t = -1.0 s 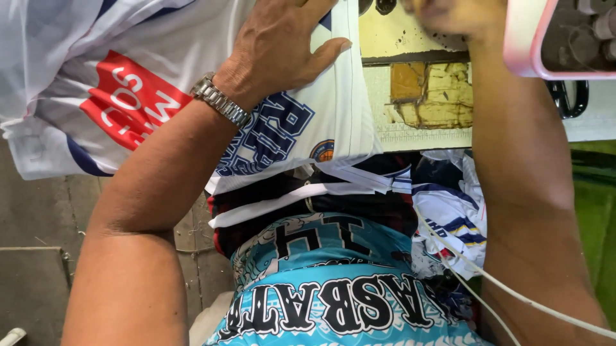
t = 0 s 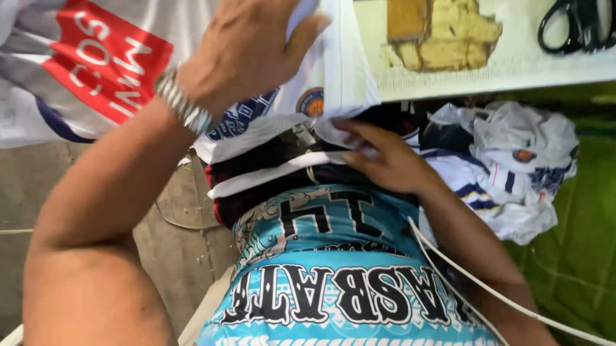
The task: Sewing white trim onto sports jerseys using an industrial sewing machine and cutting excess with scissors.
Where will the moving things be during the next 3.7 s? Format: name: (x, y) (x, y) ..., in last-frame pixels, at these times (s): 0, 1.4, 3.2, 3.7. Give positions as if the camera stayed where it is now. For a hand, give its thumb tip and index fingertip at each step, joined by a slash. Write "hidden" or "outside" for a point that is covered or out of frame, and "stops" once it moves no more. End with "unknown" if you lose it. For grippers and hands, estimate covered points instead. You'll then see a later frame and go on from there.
white printed sports jersey: hidden (170, 74) (154, 69) (160, 57)
long white trim strip: (346, 72) (343, 84) (344, 79) (348, 75)
right hand: (344, 155)/(337, 125) (354, 125)/(368, 126) unknown

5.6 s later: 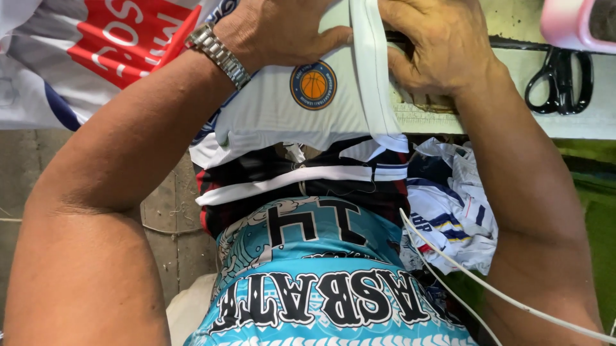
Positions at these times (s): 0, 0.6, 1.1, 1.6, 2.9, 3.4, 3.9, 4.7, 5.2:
white printed sports jersey: hidden (176, 73) (160, 86) (185, 88) (184, 56) (143, 38) (123, 51) (189, 79) (190, 73)
long white trim strip: hidden (378, 93) (383, 112) (366, 114) (370, 88) (365, 70) (378, 80) (340, 99) (370, 98)

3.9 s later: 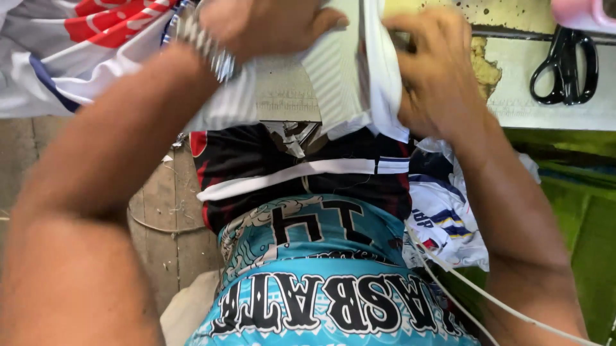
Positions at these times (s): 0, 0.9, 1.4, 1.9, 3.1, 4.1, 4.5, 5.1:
white printed sports jersey: (125, 43) (158, 55) (168, 61) (168, 71) (135, 35) (136, 43) (151, 49) (159, 54)
long white trim strip: (382, 72) (344, 90) (374, 90) (368, 95) (374, 63) (355, 109) (361, 94) (365, 81)
right hand: (370, 77)/(364, 54) (364, 125)/(364, 85) (361, 136)/(373, 111) (363, 129)/(362, 108) (375, 70)/(365, 43) (413, 105)/(387, 93) (362, 118)/(362, 78) (369, 116)/(373, 83)

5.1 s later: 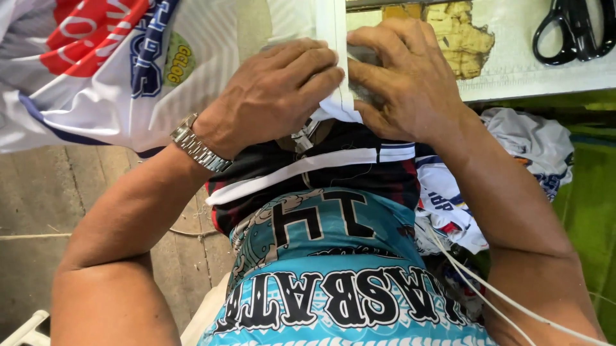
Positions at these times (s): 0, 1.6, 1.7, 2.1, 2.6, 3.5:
white printed sports jersey: (144, 67) (109, 54) (114, 58) (161, 95) stops
long white trim strip: (335, 67) (346, 43) (349, 45) (365, 73) (368, 95) (295, 137)
right hand: (349, 104)/(350, 68) (362, 28)/outside (371, 60)/(368, 25) (398, 153)/(403, 122) (391, 140)/(393, 138) unknown

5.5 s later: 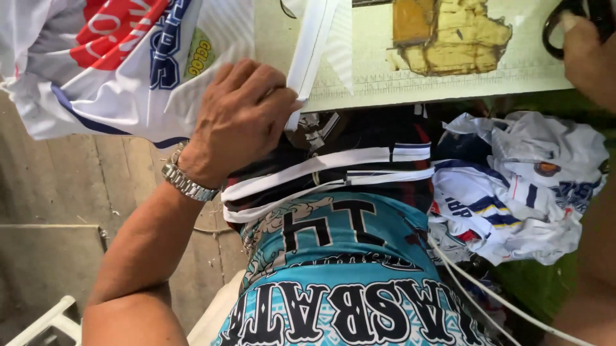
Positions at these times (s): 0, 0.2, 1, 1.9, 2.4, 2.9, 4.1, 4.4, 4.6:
white printed sports jersey: (135, 62) (135, 62) (153, 64) (137, 55) (111, 49) (121, 49) (140, 83) stops
long white trim strip: (308, 58) (300, 44) (347, 47) (345, 55) (345, 37) (349, 30) (327, 35) stops
black scissors: hidden (581, 19) (581, 19) (581, 19) (581, 19) (581, 19) hidden outside (424, 14)
left hand: (302, 99)/(287, 103) (284, 57)/(275, 54) (355, 85)/(345, 85) (326, 14)/outside unknown

